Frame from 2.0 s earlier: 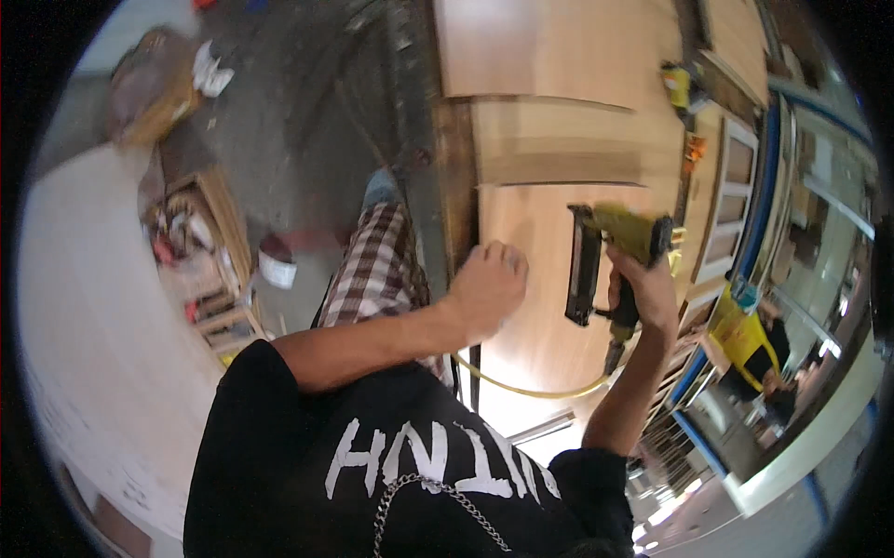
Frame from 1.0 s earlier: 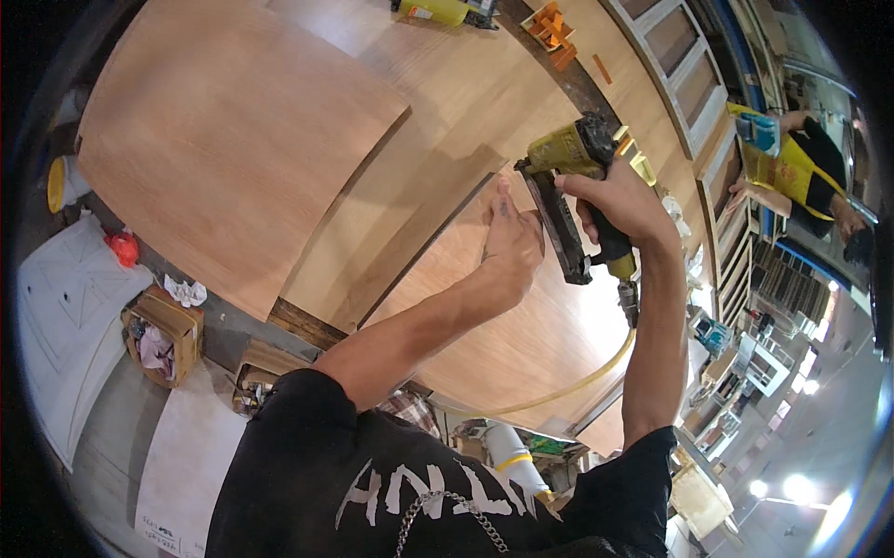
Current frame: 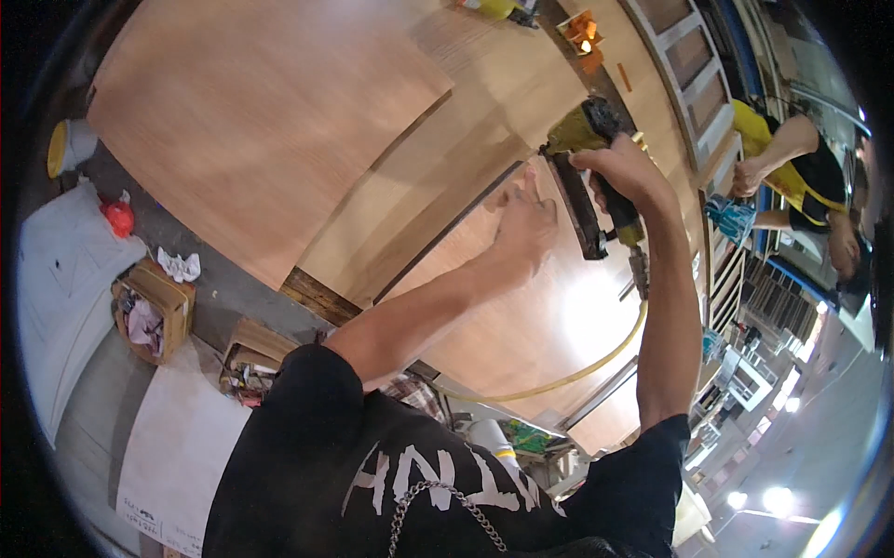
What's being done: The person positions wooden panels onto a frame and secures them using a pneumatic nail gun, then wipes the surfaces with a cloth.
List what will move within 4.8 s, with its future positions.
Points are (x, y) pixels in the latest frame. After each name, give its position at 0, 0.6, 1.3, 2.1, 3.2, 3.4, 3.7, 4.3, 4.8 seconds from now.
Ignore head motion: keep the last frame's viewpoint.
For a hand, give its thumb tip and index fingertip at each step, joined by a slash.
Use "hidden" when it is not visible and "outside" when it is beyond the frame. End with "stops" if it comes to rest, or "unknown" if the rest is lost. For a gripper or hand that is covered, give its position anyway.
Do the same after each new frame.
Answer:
yellow and black pneumatic nail gun: (587, 146) (595, 456) (606, 429) (596, 422) (596, 422) (596, 422) (596, 422) (600, 423) (591, 460)
wooden frame backed with plywood panel: (524, 300) (524, 300) (524, 300) (514, 295) (695, 303) (704, 285) (511, 244) (495, 246) (523, 296)
left hand: (532, 237)/(531, 215) (389, 295)/(394, 271) (357, 322)/(347, 294) (338, 266)/(315, 233) unknown
right hand: (577, 161)/(591, 172) (582, 457)/(581, 443) (579, 399)/(589, 400) (542, 392)/(541, 384) (739, 435)/(750, 431) (740, 412)/(751, 406) (650, 327)/(643, 322) (583, 390)/(594, 404) (586, 445)/(583, 438)

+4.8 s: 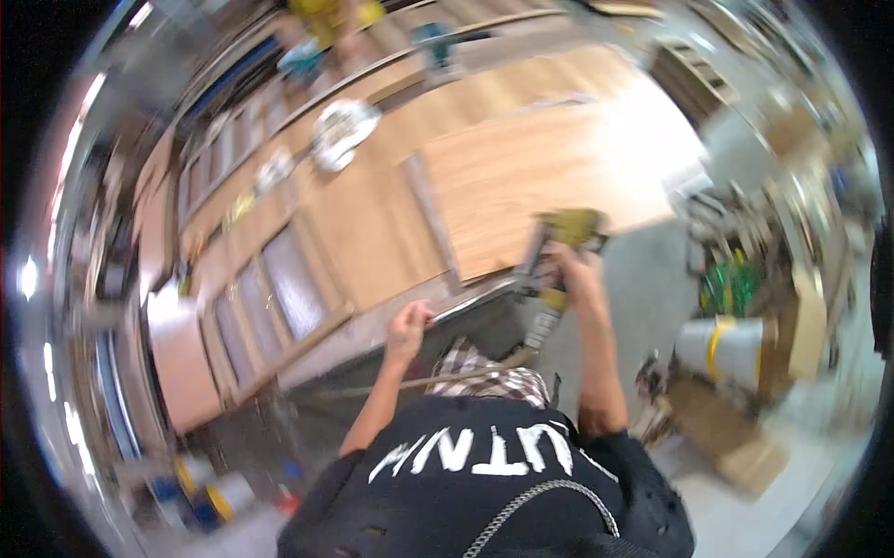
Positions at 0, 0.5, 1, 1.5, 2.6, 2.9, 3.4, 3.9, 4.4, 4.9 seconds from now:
yellow and black pneumatic nail gun: (562, 248) (671, 162) (725, 115) (672, 132) stops
plywood panel: (545, 184) (545, 184) (545, 184) (545, 184) (555, 186) (555, 184) (552, 186) (553, 185) (554, 184) (578, 174)
left hand: (419, 305)/(427, 306) (477, 359)/(468, 366) (533, 362)/(529, 358) (471, 324)/(479, 338) (469, 303)/(453, 296) (467, 304)/(448, 298) (458, 307)/(445, 302) (462, 301)/(450, 299) (463, 300)/(455, 299) (641, 169)/(626, 155)
right hand: (562, 246)/(560, 246) (759, 205)/(753, 202) (733, 135)/(730, 123) (662, 162)/(663, 144) (660, 222)/(663, 197) (661, 216)/(665, 195) (667, 212)/(669, 205) (666, 211)/(668, 206) (668, 213)/(670, 206) (664, 219)/(666, 209)

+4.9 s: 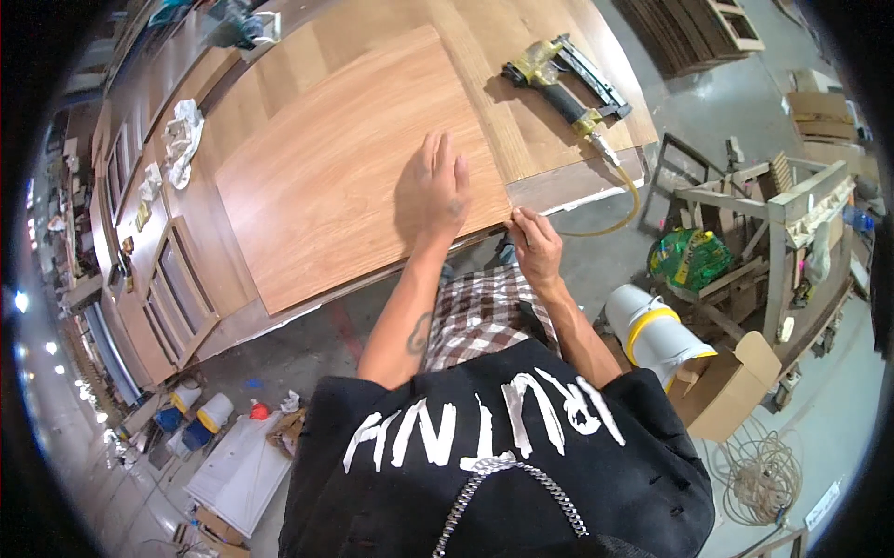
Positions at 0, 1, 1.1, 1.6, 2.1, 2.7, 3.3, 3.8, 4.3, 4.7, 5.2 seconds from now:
yellow and black pneumatic nail gun: (562, 80) (562, 80) (562, 80) (562, 80) (562, 80) (556, 72) (569, 234) (554, 248) (558, 251) (558, 248) (553, 246)
left hand: (457, 163)/(435, 140) (238, 236)/(226, 250) (239, 234)/(228, 247) unknown
right hand: (512, 224)/(516, 212) (510, 223)/(516, 213) (510, 223)/(517, 213) (508, 224)/(516, 214) (510, 222)/(518, 211) (543, 93)/(559, 51) (555, 257)/(562, 240) (555, 269)/(557, 239) (557, 278)/(557, 241) (551, 266)/(557, 244) (551, 267)/(561, 241)

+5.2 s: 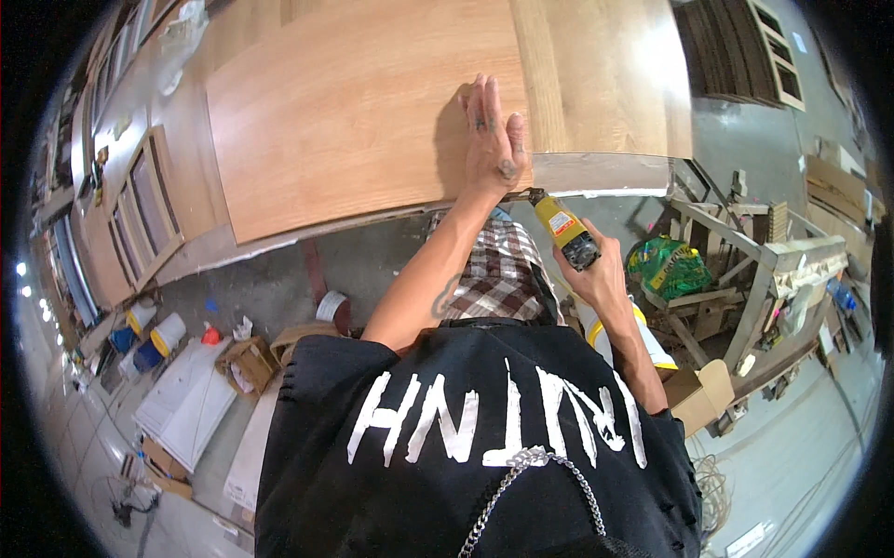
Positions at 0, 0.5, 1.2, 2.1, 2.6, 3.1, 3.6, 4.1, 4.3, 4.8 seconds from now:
yellow and black pneumatic nail gun: (564, 230) (781, 179) outside outside outside outside (117, 71) (190, 54) (195, 56) (224, 20)
left hand: (522, 119)/(492, 80) (486, 48)/(459, 20) outside outside (407, 26)/(383, 21) (254, 83)/(229, 81) (265, 71)/(235, 65) (261, 81)/(247, 69) (262, 81)/(248, 72) (271, 106)/(255, 93)
right hand: (560, 252)/(575, 228) (758, 187)/(771, 142) outside outside outside outside (86, 132)/(144, 47) (179, 68)/(194, 53) (184, 70)/(199, 54) (222, 41)/(233, 18)

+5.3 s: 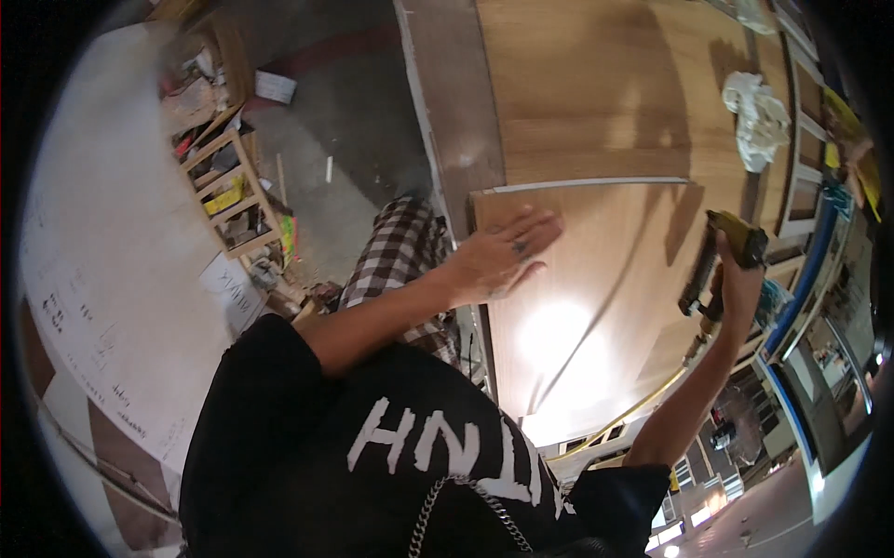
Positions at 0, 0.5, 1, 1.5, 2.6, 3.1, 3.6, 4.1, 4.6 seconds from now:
yellow and black pneumatic nail gun: (731, 251) (725, 263) (725, 257) (728, 262) (740, 243) (740, 234) (673, 219) (666, 220) (732, 248)
left hand: (542, 272)/(563, 231) (533, 289)/(529, 231) (545, 293)/(514, 220) (544, 287)/(504, 213) (519, 288)/(517, 224) (518, 296)/(515, 231) (501, 300)/(518, 236) (483, 318)/(510, 253) (509, 331)/(544, 269)
right hand: (724, 234)/(726, 248) (727, 240)/(726, 255) (733, 235)/(730, 250) (735, 242)/(731, 258) (737, 223)/(737, 245) (730, 217)/(732, 240) (660, 221)/(672, 222) (655, 224)/(674, 224) (724, 245)/(719, 254)

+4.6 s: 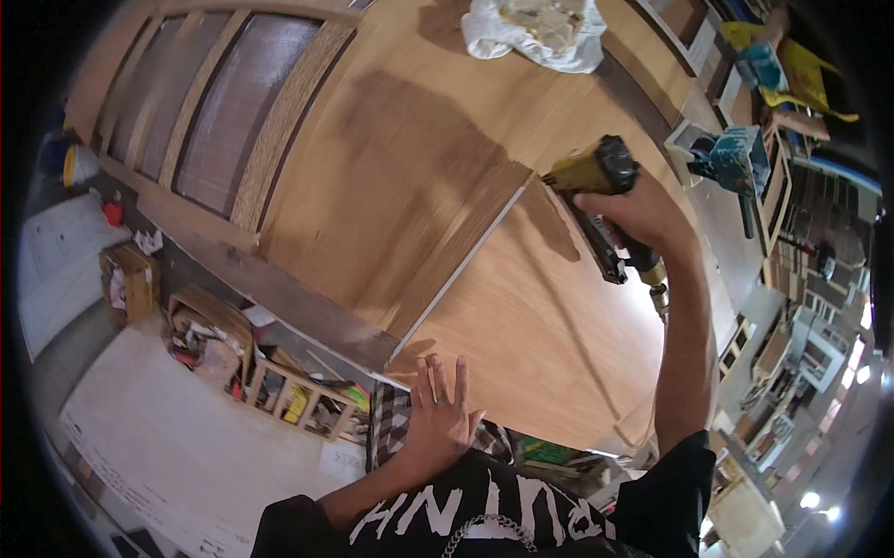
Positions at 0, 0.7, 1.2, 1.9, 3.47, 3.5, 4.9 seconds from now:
yellow and black pneumatic nail gun: (601, 188) (572, 182) (563, 165) (338, 358) (384, 396) (413, 404) (639, 438)
left hand: (481, 413)/(461, 362) (493, 412)/(470, 360) (495, 411)/(472, 360) (496, 346)/(470, 304) (465, 381)/(450, 346) (457, 393)/(446, 362) (349, 343)/(347, 291)
right hand: (582, 203)/(598, 205) (575, 189)/(593, 198) (561, 174)/(583, 176) (356, 348)/(364, 325) (394, 373)/(410, 351) (432, 387)/(450, 364) (600, 477)/(614, 471)

